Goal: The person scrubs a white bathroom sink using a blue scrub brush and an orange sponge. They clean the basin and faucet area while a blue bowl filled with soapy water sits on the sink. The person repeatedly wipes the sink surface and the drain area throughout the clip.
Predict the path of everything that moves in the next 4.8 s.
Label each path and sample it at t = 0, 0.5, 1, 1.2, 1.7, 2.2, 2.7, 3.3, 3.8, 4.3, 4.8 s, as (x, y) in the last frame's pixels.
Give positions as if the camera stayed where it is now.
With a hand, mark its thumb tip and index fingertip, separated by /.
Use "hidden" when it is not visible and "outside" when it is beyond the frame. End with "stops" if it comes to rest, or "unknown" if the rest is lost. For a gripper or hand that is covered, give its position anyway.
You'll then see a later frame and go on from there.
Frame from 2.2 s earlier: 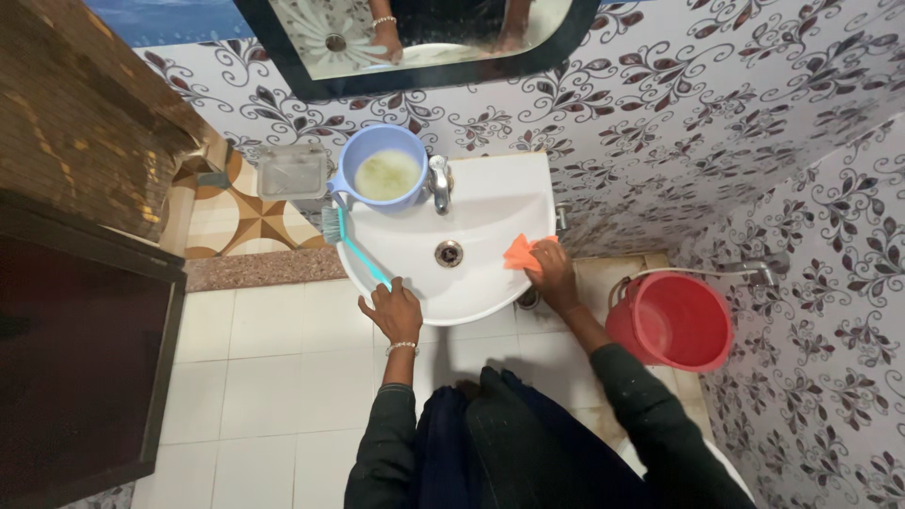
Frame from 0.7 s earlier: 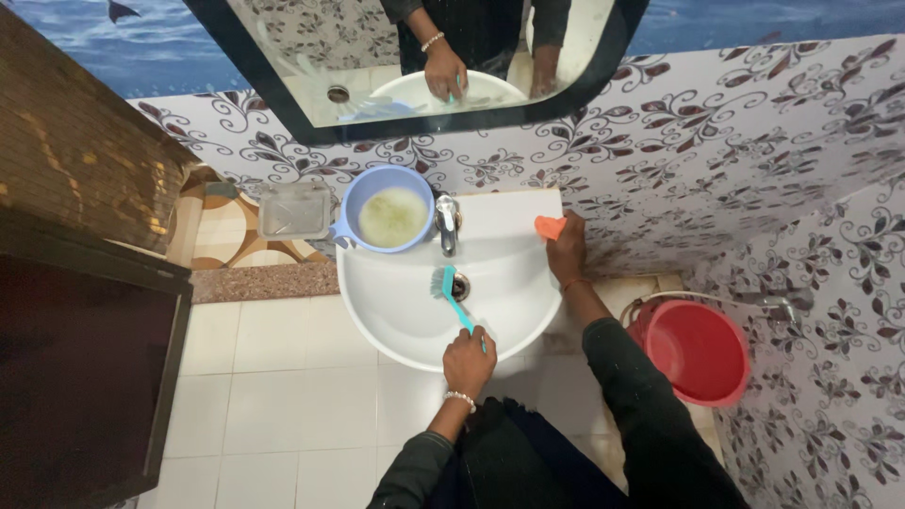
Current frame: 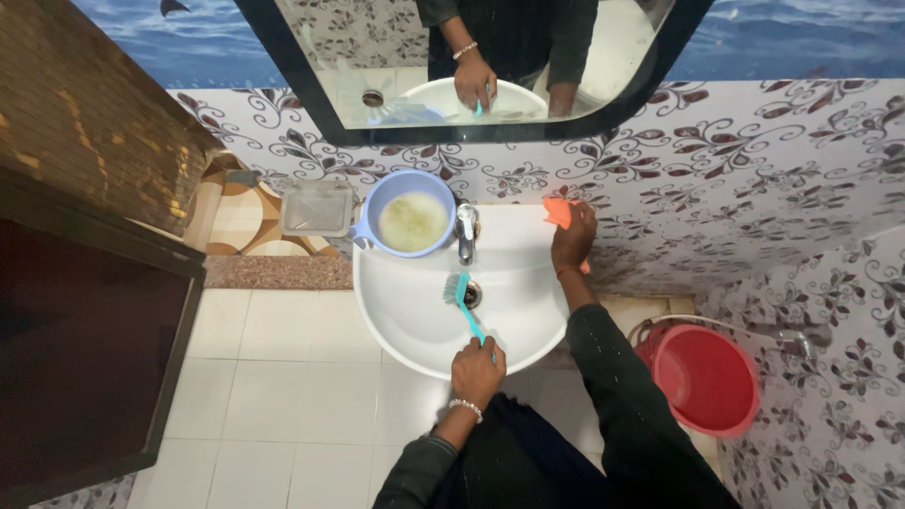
orange cleaning cloth: (561, 213) (512, 235) (537, 231) (556, 225) (515, 209) (484, 209) (534, 226) (523, 243) (476, 253) (533, 252) (562, 262)
right hand: (564, 217)/(569, 202) (510, 255)/(505, 223) (538, 248)/(534, 225) (552, 241)/(555, 216) (504, 216)/(508, 201) (471, 226)/(468, 209) (534, 241)/(529, 221) (528, 263)/(519, 239) (478, 264)/(463, 253) (534, 266)/(523, 261) (558, 276)/(559, 258)

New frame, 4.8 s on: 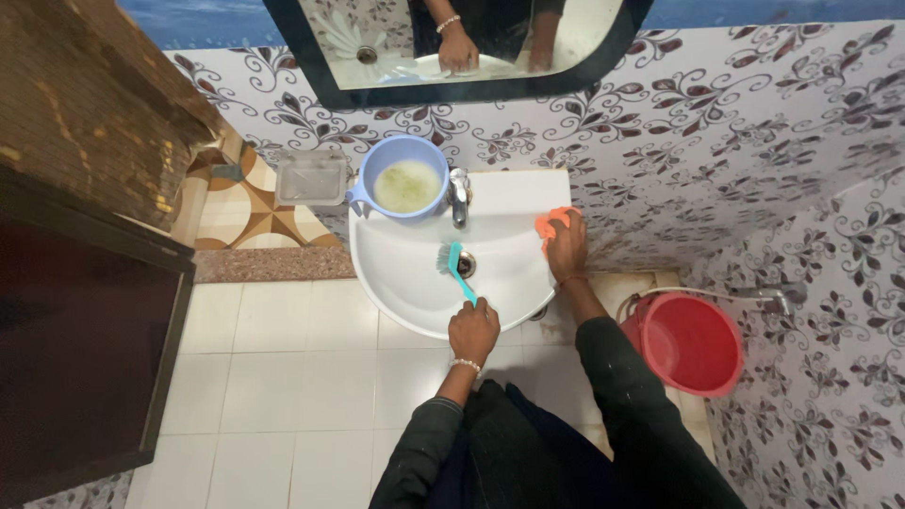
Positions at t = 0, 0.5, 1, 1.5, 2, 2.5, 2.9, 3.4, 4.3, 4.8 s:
teal scrub brush: (460, 280) (451, 280) (424, 272) (423, 272) (423, 271) (423, 270) (424, 269) (422, 265) (421, 269) (423, 273)
orange cleaning cloth: (553, 225) (515, 300) (465, 325) (572, 185) (550, 211) (548, 212) (551, 212) (533, 213) (531, 211) (542, 240)
left hand: (488, 307)/(483, 310) (474, 307)/(470, 308) (439, 299)/(435, 302) stops
right hand: (549, 239)/(550, 221) (515, 298)/(514, 288) (471, 328)/(460, 313) (564, 205)/(589, 179) (556, 231)/(560, 206) (555, 218)/(549, 200) (550, 217)/(555, 193) (525, 219)/(519, 191) (538, 215)/(535, 190) (541, 235)/(542, 230)

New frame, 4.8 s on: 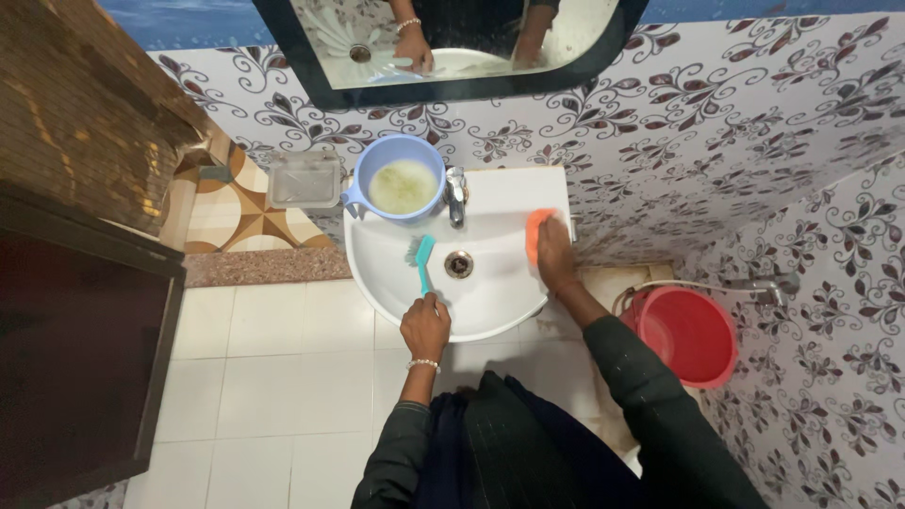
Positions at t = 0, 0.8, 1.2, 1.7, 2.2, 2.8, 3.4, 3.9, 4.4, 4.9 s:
orange cleaning cloth: (542, 235) (545, 196) (543, 189) (511, 187) (491, 191) (544, 188) (553, 200) (548, 196) (510, 196) (481, 208)
right hand: (541, 229)/(541, 225) (529, 209)/(547, 177) (530, 186)/(542, 167) (490, 187)/(504, 169) (465, 212)/(469, 183) (536, 190)/(536, 171) (550, 216)/(551, 191) (547, 213)/(538, 191) (509, 214)/(495, 198) (472, 234)/(462, 220)

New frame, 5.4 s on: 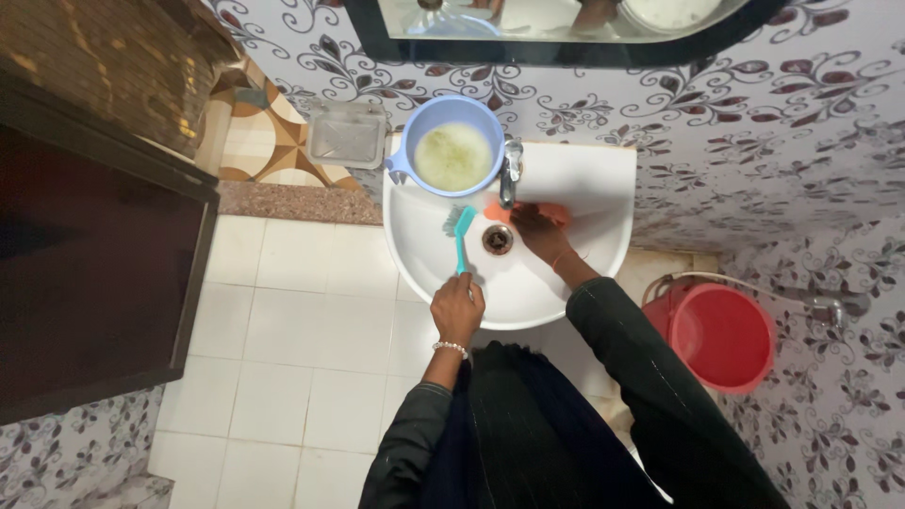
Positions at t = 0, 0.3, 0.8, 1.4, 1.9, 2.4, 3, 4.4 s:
teal scrub brush: (461, 245) (463, 246) (465, 247) (465, 246) (463, 246) (447, 232) (461, 245) (446, 247)
orange cleaning cloth: (523, 213) (567, 224) (603, 214) (614, 212) (552, 240) (489, 239) (553, 234) (537, 293)
left hand: (471, 282)/(469, 278) (474, 283)/(471, 282) (475, 284)/(473, 282) (475, 285)/(473, 282) (474, 284)/(472, 280) (470, 283)/(468, 277) (472, 282)/(469, 278) (444, 283)/(440, 272)
right hand: (520, 225)/(512, 217) (557, 224)/(556, 219) (615, 218)/(617, 211) (609, 222)/(608, 215) (536, 269)/(532, 238) (481, 260)/(463, 241) (543, 256)/(544, 231) (543, 296)/(546, 295)

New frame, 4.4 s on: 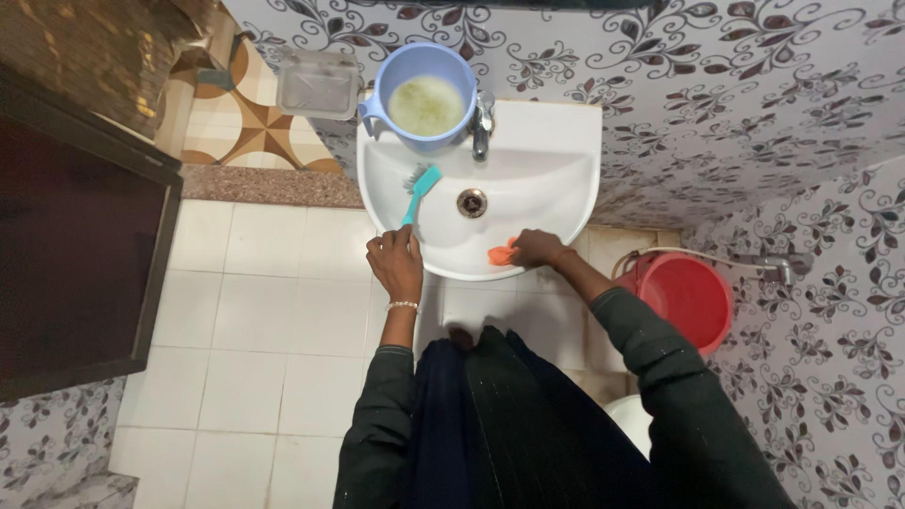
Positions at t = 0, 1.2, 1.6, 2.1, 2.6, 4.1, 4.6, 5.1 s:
teal scrub brush: (414, 202) (343, 217) (327, 178) stops
orange cleaning cloth: (505, 253) (432, 259) (431, 258) (446, 254) (460, 196) (454, 238) (455, 209) (404, 186)
left hand: (413, 237)/(409, 227) (365, 258)/(356, 241) (370, 198)/(361, 187) (382, 206)/(375, 193) (383, 202)/(375, 190) (379, 199)/(371, 189) (382, 195)/(374, 190) (385, 202)/(374, 187)
right hand: (511, 254)/(513, 255) (440, 266)/(440, 255) (441, 266)/(432, 249) (459, 260)/(447, 247) (467, 198)/(477, 187) (458, 242)/(452, 229) (457, 207)/(467, 193) (399, 175)/(410, 171)

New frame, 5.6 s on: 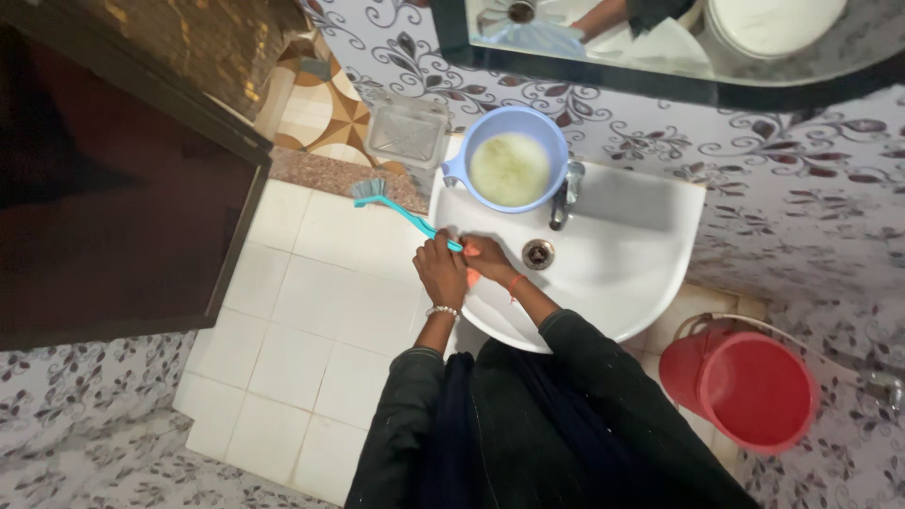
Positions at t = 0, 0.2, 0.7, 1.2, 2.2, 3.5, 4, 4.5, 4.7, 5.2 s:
orange cleaning cloth: (472, 263) (483, 292) (554, 289) (516, 298) (575, 269) (530, 254) (528, 253) (484, 283) (490, 294) (580, 310)
right hand: (459, 260)/(458, 249) (478, 293)/(476, 277) (542, 279)/(546, 271) (531, 285)/(531, 276) (566, 278)/(551, 266) (526, 269)/(531, 241) (517, 276)/(520, 241) (489, 293)/(481, 282) (501, 306)/(492, 295) (588, 313)/(592, 309)

